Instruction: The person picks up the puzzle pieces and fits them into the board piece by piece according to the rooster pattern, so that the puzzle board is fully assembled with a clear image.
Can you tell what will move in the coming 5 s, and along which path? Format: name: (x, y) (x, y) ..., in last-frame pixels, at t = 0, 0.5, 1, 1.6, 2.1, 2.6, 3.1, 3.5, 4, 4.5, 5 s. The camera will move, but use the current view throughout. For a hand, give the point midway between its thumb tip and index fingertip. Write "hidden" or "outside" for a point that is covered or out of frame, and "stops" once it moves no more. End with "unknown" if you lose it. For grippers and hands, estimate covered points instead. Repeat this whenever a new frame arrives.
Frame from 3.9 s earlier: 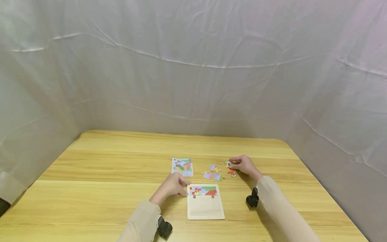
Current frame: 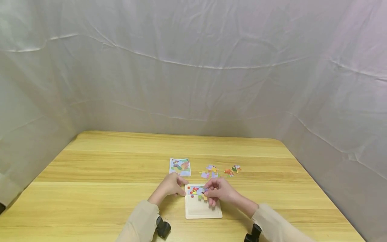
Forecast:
puzzle piece with purple rooster chest: (203, 194) (194, 200) stops
right hand: (205, 192) (196, 197) (197, 198) (195, 201) (196, 201) (196, 202) (192, 200) (192, 201) (192, 200) (195, 200) (196, 201)

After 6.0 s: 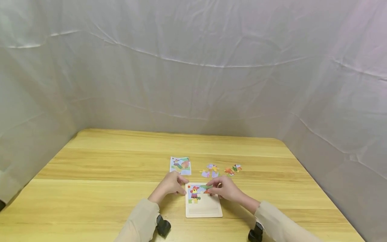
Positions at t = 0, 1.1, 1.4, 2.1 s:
right hand: (208, 188) (239, 167) (239, 165) (240, 170)

